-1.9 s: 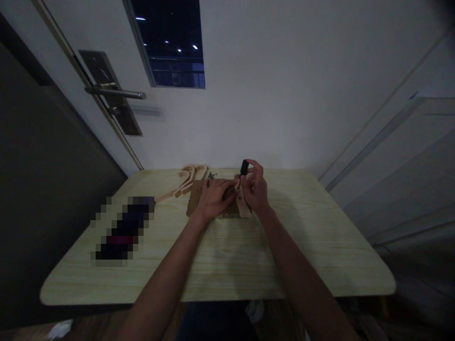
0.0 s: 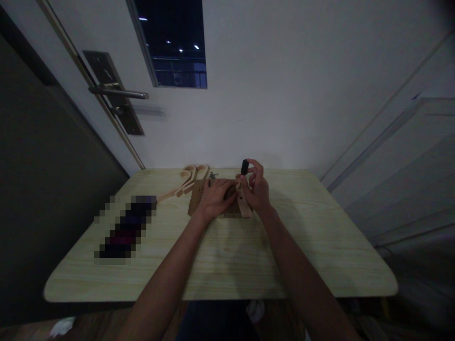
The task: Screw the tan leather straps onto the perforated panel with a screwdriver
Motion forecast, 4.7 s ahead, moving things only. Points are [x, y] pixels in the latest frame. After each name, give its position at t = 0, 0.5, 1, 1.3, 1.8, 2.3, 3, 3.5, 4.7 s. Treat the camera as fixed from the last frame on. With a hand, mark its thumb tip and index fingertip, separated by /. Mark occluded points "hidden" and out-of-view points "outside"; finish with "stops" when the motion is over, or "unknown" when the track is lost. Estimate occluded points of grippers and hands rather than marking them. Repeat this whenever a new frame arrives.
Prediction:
black-handled screwdriver: [244, 170] [245, 171] [245, 171] [246, 171] [244, 170] [247, 169] [246, 170] [253, 171] [249, 173]
left hand: [237, 194]/[238, 185] [236, 194]/[238, 185] [237, 194]/[238, 185] [237, 193]/[238, 185] [237, 193]/[238, 185] [237, 193]/[237, 184] [237, 194]/[238, 184] [237, 194]/[238, 185] [214, 174]/[217, 174]
right hand: [241, 176]/[247, 161] [241, 176]/[248, 162] [241, 176]/[248, 161] [241, 176]/[248, 162] [242, 176]/[247, 161] [246, 175]/[250, 160] [243, 177]/[246, 159] [247, 173]/[256, 158] [241, 177]/[251, 162]

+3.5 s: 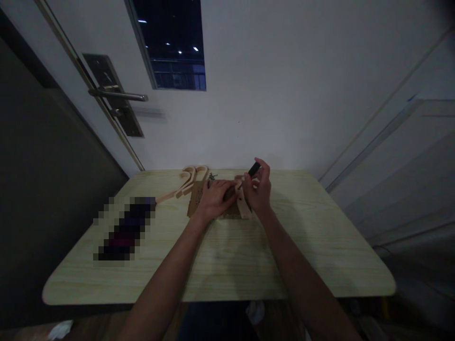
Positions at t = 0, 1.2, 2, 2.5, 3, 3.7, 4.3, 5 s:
left hand: [237, 195]/[237, 185] [213, 175]/[217, 174] [213, 177]/[215, 177] [217, 168]/[222, 168] [229, 184]/[232, 183] [241, 195]/[239, 197] [240, 200]/[239, 200] [240, 202]/[237, 202]
right hand: [246, 173]/[255, 159] [241, 177]/[250, 163] [241, 178]/[249, 165] [239, 181]/[245, 168] [244, 178]/[253, 165] [249, 178]/[256, 161] stops

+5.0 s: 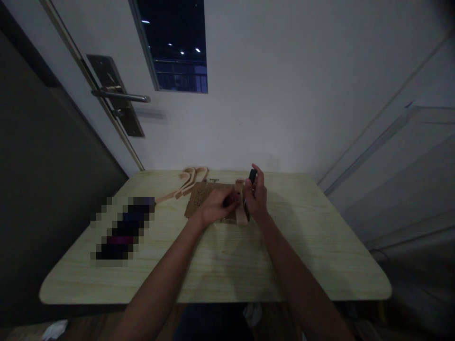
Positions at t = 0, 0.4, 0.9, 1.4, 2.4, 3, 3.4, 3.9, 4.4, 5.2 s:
left hand: [239, 204]/[236, 204] [239, 203]/[237, 203] [239, 203]/[237, 205] [240, 203]/[237, 204] [239, 203]/[237, 204] [239, 204]/[238, 202] [239, 204]/[237, 204] [239, 204]/[238, 203] [239, 204]/[238, 204] [234, 195]/[238, 195]

